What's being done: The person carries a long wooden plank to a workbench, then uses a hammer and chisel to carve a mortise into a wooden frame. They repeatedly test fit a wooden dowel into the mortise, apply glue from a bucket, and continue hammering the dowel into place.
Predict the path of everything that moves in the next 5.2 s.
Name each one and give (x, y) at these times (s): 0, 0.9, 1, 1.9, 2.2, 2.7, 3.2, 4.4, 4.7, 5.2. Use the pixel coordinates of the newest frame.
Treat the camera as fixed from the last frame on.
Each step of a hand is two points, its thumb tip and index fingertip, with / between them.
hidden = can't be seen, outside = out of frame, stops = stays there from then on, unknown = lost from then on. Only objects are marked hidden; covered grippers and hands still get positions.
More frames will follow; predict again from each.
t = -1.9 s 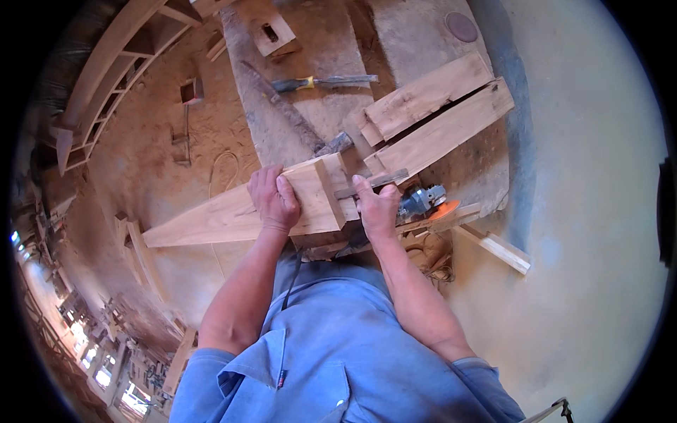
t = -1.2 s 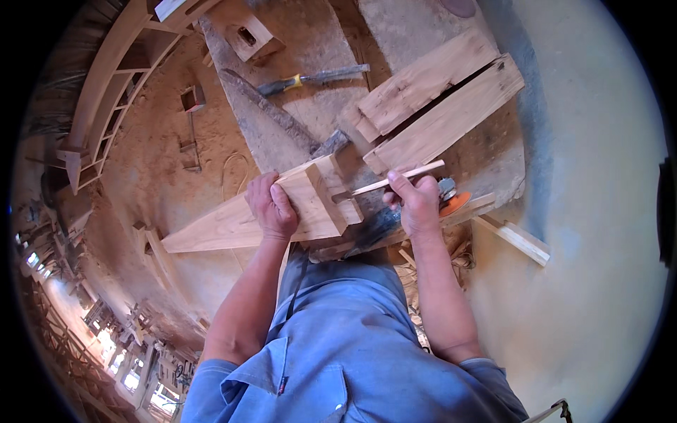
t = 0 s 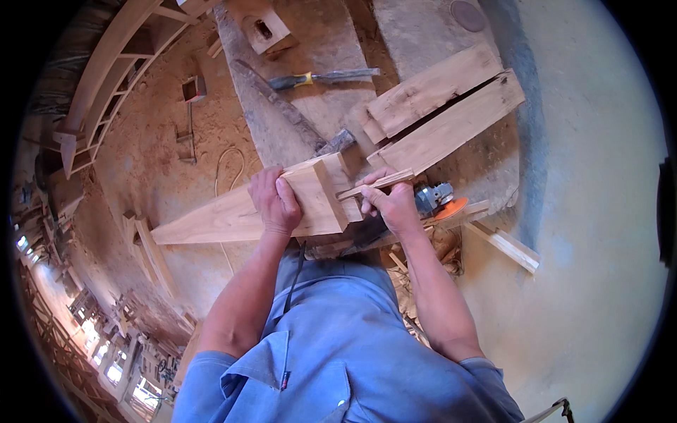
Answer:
thin wooden dowel: (376, 185) (377, 188) (377, 188) (374, 189) (374, 189) (459, 166) (349, 218) hidden hidden hidden
left hand: (285, 183)/(284, 172) (284, 181)/(284, 172) (285, 182)/(284, 171) (284, 182)/(282, 170) (282, 182)/(281, 171) (283, 180)/(281, 169) (284, 185)/(266, 171) outside/(173, 422) (155, 415)/(153, 409) (154, 409)/(149, 402)
right hand: (365, 192)/(369, 186) (393, 175)/(390, 175) (390, 175)/(389, 178) (385, 179)/(383, 178) (380, 182)/(380, 174) (478, 157)/(473, 154) (351, 213)/(352, 204) (186, 274)/(187, 272) (161, 273)/(162, 273) (142, 291)/(143, 289)

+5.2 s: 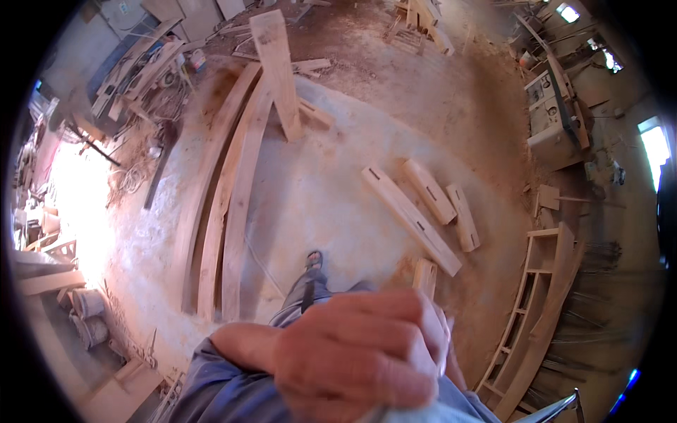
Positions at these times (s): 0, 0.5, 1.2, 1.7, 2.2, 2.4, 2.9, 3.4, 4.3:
thin wooden dowel: hidden hidden hidden hidden hidden hidden outside outside (190, 6)
left hand: outside/(427, 392) outside outside outside outside outside outside outside (194, 2)/(194, 7)
right hand: (433, 310)/(431, 313) (429, 266)/(429, 270) (428, 129)/(429, 134) (414, 76)/(416, 80) outside outside outside outside (190, 8)/(191, 9)

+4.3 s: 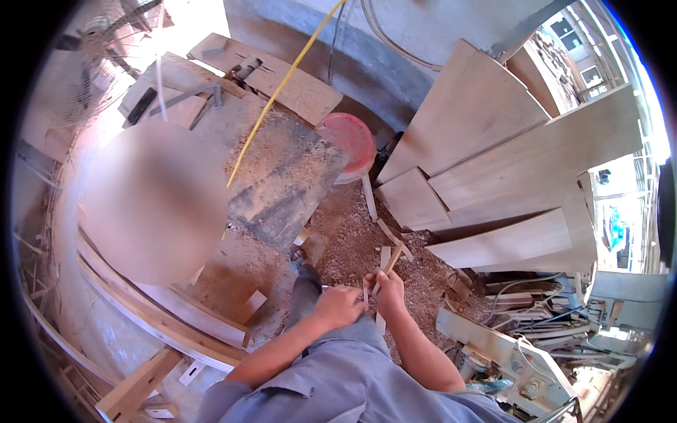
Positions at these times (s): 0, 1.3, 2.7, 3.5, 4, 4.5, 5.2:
thin wooden dowel: (387, 269) hidden hidden (466, 199) (360, 170) (359, 165) (331, 169)
red bucket lid: (345, 142) (340, 146) (335, 224) (414, 179) (320, 140) (319, 139) (321, 128)
left hand: (365, 303)/(358, 296) (347, 293)/(338, 292) (332, 327)/(327, 327) (308, 175)/(289, 157) (303, 147)/(291, 127) (306, 146)/(294, 132) (314, 147)/(297, 130)
right hand: (379, 271)/(373, 272) (356, 169)/(359, 170) (359, 224)/(360, 222) (453, 207)/(449, 205) (350, 186)/(347, 180) (366, 171)/(365, 167) (334, 172)/(334, 173)

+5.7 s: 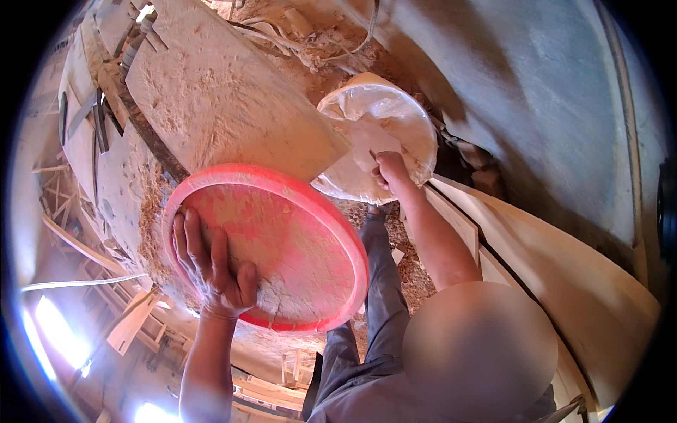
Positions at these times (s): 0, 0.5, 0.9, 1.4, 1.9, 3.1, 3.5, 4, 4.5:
thin wooden dowel: (374, 158) (374, 174) (396, 176) (470, 228) (274, 358) (193, 378) (169, 351) (157, 331) (121, 308)
red bucket lid: (266, 249) (265, 253) (264, 265) (267, 313) stops
left hand: (245, 263)/(219, 224) (244, 258)/(219, 222) (249, 247)/(225, 208) (325, 371)/(320, 361) (336, 392)/(331, 387) (325, 391)/(329, 386) (301, 396)/(303, 393) (227, 384)/(224, 383) (209, 365)/(211, 363)
right hand: (379, 156)/(374, 161) (382, 175)/(371, 174) (406, 199)/(403, 179) (473, 234)/(460, 232) (293, 365)/(290, 360) (194, 377)/(191, 374) (171, 350)/(169, 349) (162, 332)/(160, 330) (125, 311)/(124, 308)

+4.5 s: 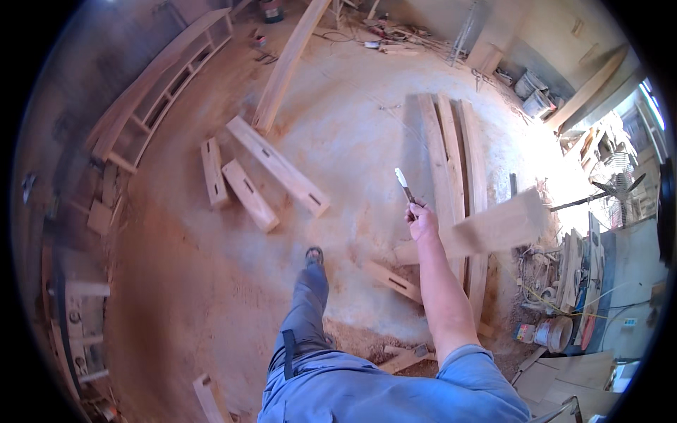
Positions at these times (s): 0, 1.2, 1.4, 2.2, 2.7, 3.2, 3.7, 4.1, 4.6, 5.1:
thin wooden dowel: (406, 189) (422, 14) (416, 1) outside outside outside stops
left hand: (264, 396)/(260, 394) (286, 125)/(281, 131) (305, 69)/(303, 74) (326, 11)/(321, 14) outside stops
right hand: (411, 205)/(413, 199) (426, 18)/(427, 18) (422, 4)/(423, 4) outside outside outside stops

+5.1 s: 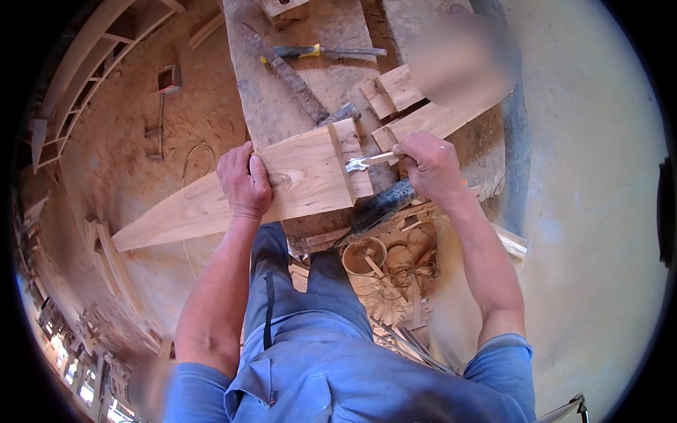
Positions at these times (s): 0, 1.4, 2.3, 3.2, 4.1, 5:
thin wooden dowel: (381, 159) (376, 160) hidden (328, 168) (418, 185) (420, 184)
hammer with wooden handle: (300, 90) (300, 90) (279, 63) (327, 83) (465, 222) (459, 212)
left hand: (257, 158)/(252, 145) (257, 158)/(253, 145) (270, 167)/(261, 150) (274, 189)/(268, 164) (393, 181)/(402, 160) (386, 182)/(402, 155)
right hand: (411, 155)/(407, 154) (395, 157)/(395, 154) (289, 71)/(297, 85) (358, 113)/(358, 86) (448, 217)/(452, 212) (438, 216)/(442, 209)

